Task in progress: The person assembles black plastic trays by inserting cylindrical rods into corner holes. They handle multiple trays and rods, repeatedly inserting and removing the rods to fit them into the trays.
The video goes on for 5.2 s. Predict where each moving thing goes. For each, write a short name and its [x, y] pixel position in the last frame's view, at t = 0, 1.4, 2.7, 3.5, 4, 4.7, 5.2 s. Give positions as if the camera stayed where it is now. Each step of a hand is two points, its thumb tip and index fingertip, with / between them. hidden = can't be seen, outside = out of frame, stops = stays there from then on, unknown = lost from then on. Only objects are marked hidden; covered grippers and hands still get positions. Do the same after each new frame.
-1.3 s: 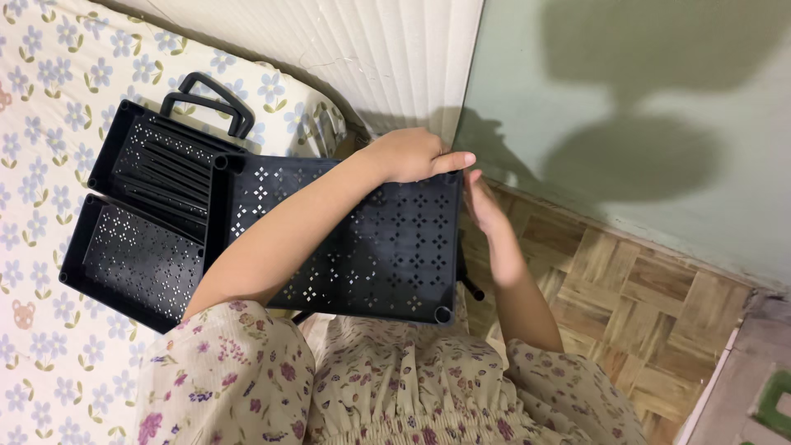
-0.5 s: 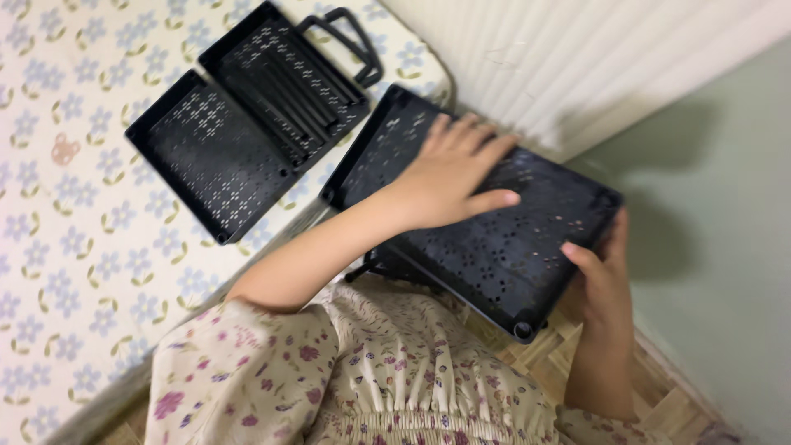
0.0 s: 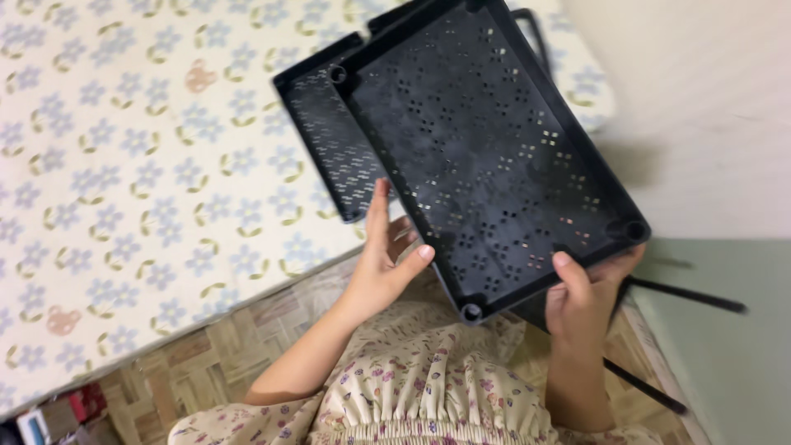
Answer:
black perforated plastic tray: [484, 161] [268, 217] [270, 200] stops
black tiered tray rack: [538, 311] [538, 311] [575, 292] [579, 297] [579, 290] [578, 306] [582, 307]
black cylindrical rod: hidden hidden [511, 315] [510, 308] [502, 293] [533, 314] [520, 293]
left hand: [427, 248]/[378, 181] [243, 259]/[205, 242] [487, 286]/[484, 268] [492, 290]/[495, 273] [487, 296]/[491, 274] [491, 289]/[495, 276] [494, 292]/[501, 277]
right hand: [560, 260]/[628, 217] [316, 269]/[319, 236] [502, 325]/[506, 301] [487, 293]/[487, 304] [477, 297]/[477, 304] [527, 302]/[521, 318] [503, 292]/[505, 304]

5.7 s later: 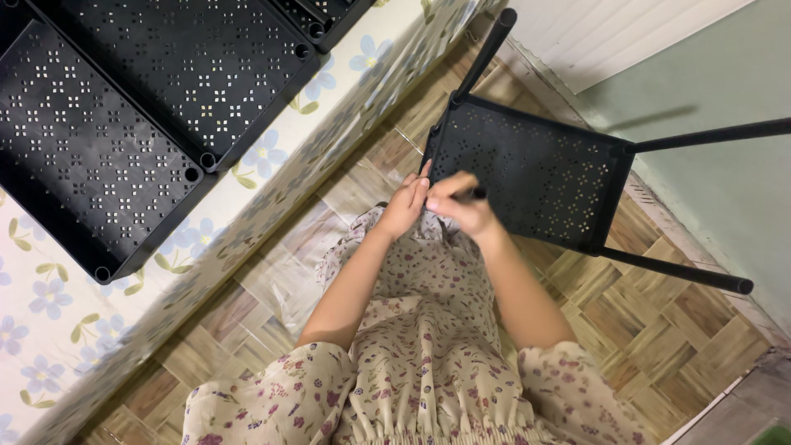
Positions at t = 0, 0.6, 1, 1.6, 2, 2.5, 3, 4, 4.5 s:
black tiered tray rack: [529, 173] [530, 173] [529, 174] [530, 169] [525, 171] [512, 172] [505, 161] [521, 159] [504, 146]
black cylindrical rod: [460, 195] [526, 165] [509, 163] [440, 183] stops
black cylindrical rod: [486, 53] [486, 53] [486, 53] [486, 53] [471, 53] [482, 48] [446, 49] outside [486, 116]
left hand: [426, 182]/[430, 164] [425, 178]/[427, 160] [426, 179]/[428, 162] [448, 114]/[437, 97] [455, 100]/[442, 70] [446, 99]/[435, 87] [434, 103]/[422, 78] [450, 96]/[437, 90] [439, 75]/[431, 63]
right hand: [435, 206]/[439, 210] [548, 139]/[545, 164] [496, 170]/[504, 164] [491, 129]/[509, 98] [447, 49]/[455, 48] [464, 38]/[462, 73] [429, 37]/[433, 72] [490, 18]/[490, 40] [473, 135]/[475, 124]

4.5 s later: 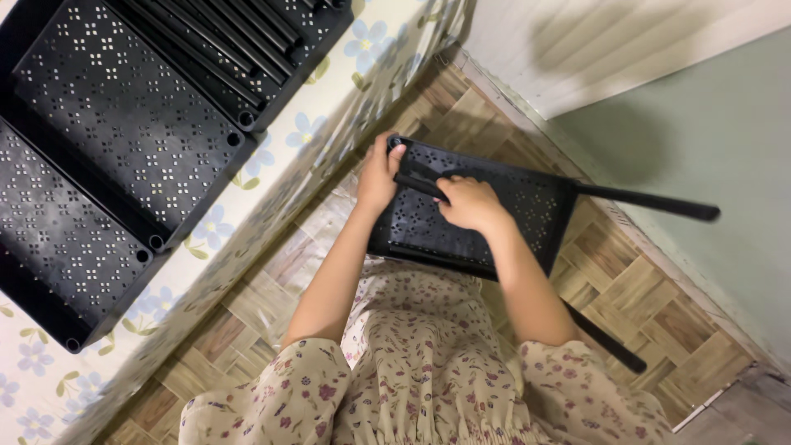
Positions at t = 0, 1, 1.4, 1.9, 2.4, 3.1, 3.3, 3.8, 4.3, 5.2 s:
black tiered tray rack: [472, 213] [429, 201] [413, 203] [413, 203] [417, 201] [418, 203] [417, 202] [414, 204] [416, 203] [421, 213]
black cylindrical rod: [445, 195] [388, 205] stops
black cylindrical rod: [603, 336] [568, 261] [551, 258] [548, 262] [550, 281] [550, 280] [541, 289] [570, 297] [587, 313] [570, 278]
left hand: [399, 148]/[392, 134] [510, 266]/[514, 235] [502, 270]/[501, 252] [502, 267]/[500, 251] [498, 263]/[504, 249] [501, 267]/[503, 250] [495, 266]/[502, 249] [507, 267]/[506, 249] [505, 268]/[507, 251] [502, 282]/[499, 261]
right hand: [439, 204]/[441, 192] [538, 257]/[557, 242] [534, 243]/[531, 268] [518, 243]/[527, 268] [534, 260]/[529, 258] [518, 243]/[522, 256] [527, 248]/[520, 263] [537, 249]/[535, 267] [557, 256]/[551, 277] [522, 240]/[522, 207]

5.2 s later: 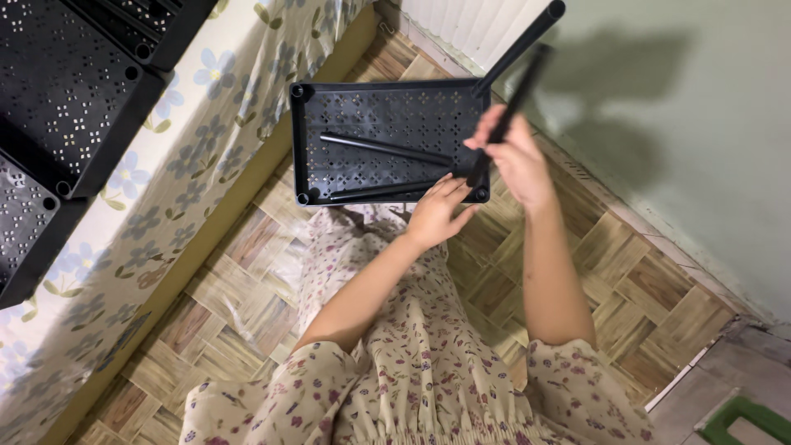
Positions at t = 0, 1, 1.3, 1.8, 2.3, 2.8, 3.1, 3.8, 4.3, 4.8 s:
black tiered tray rack: [391, 142] [368, 107] [361, 113] [348, 125] [344, 131] [347, 130] [345, 130] [351, 132] [351, 123] [368, 98]
black cylindrical rod: [508, 116] [337, 104] stops
black cylindrical rod: [520, 46] outside outside outside [474, 12] outside [479, 19] outside outside [371, 53]
left hand: [474, 207]/[470, 186] [426, 78]/[426, 55] [465, 65]/[459, 36] [449, 77]/[447, 57] [440, 85]/[444, 64] [444, 84]/[446, 64] [446, 81]/[452, 56] [447, 83]/[451, 67] [443, 81]/[457, 43] [327, 90]/[327, 66]
right hand: [484, 145]/[483, 112] [471, 23]/[503, 3] outside/[471, 15] [451, 4]/[458, 35] [470, 18]/[461, 57] [458, 11]/[460, 45] [476, 28]/[479, 41] [431, 23]/[446, 51] [495, 16]/[494, 29] [397, 99]/[393, 69]

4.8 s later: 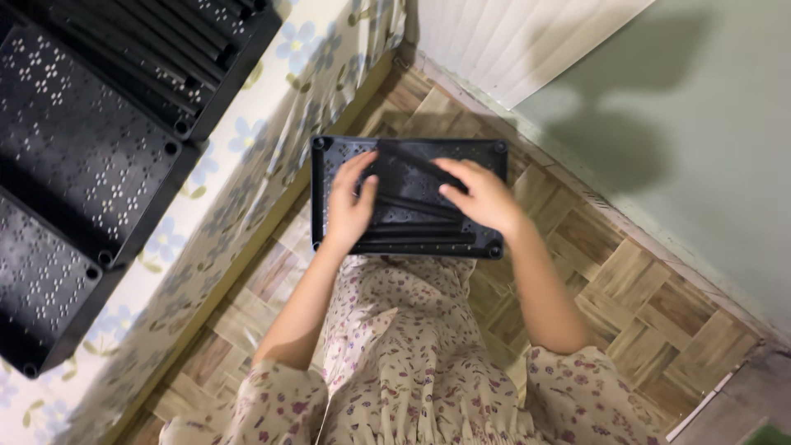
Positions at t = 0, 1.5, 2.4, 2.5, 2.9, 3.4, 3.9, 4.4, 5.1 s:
black tiered tray rack: [409, 198] [409, 198] [409, 198] [409, 198] [409, 198] [409, 198] [409, 198] [409, 198] [468, 218]
bunch of black rods: hidden [423, 229] [176, 151] [164, 138] [177, 114] [172, 116] [131, 120] [66, 180] [66, 180]
left hand: [372, 179]/[373, 157] [408, 244]/[418, 239] [191, 178]/[172, 148] [174, 159]/[163, 134] [181, 125]/[154, 111] [189, 134]/[143, 108] [186, 141]/[130, 118] [196, 237]/[188, 213] [381, 294]/[369, 251]
right hand: [442, 188]/[437, 159] [440, 251]/[440, 237] [205, 183]/[209, 172] [185, 161]/[196, 157] [176, 136]/[197, 132] [198, 110]/[193, 58] [191, 134]/[166, 83] [193, 156]/[177, 136] [386, 294]/[384, 264]

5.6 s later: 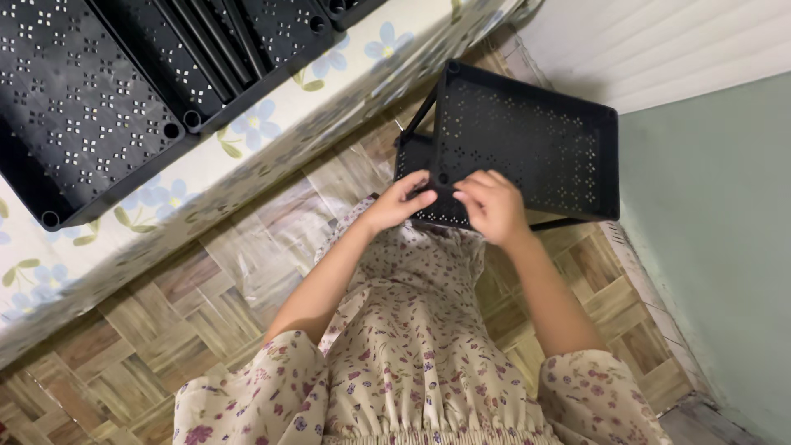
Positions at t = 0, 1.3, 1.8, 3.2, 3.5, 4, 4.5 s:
black tiered tray rack: [525, 142] [544, 133] [550, 127] [538, 178] [545, 183] [538, 179] [485, 144]
left hand: [434, 195]/[438, 177] [478, 175]/[488, 167] [478, 185]/[474, 179] [462, 174]/[465, 173] [456, 167]/[449, 175] [448, 188]/[441, 141] [391, 132]/[392, 107]
right hand: [459, 196]/[458, 189] [495, 175]/[505, 176] [491, 180]/[507, 183] [478, 181]/[485, 182] [475, 185]/[485, 187] [454, 137]/[464, 124] [514, 256]/[517, 224]

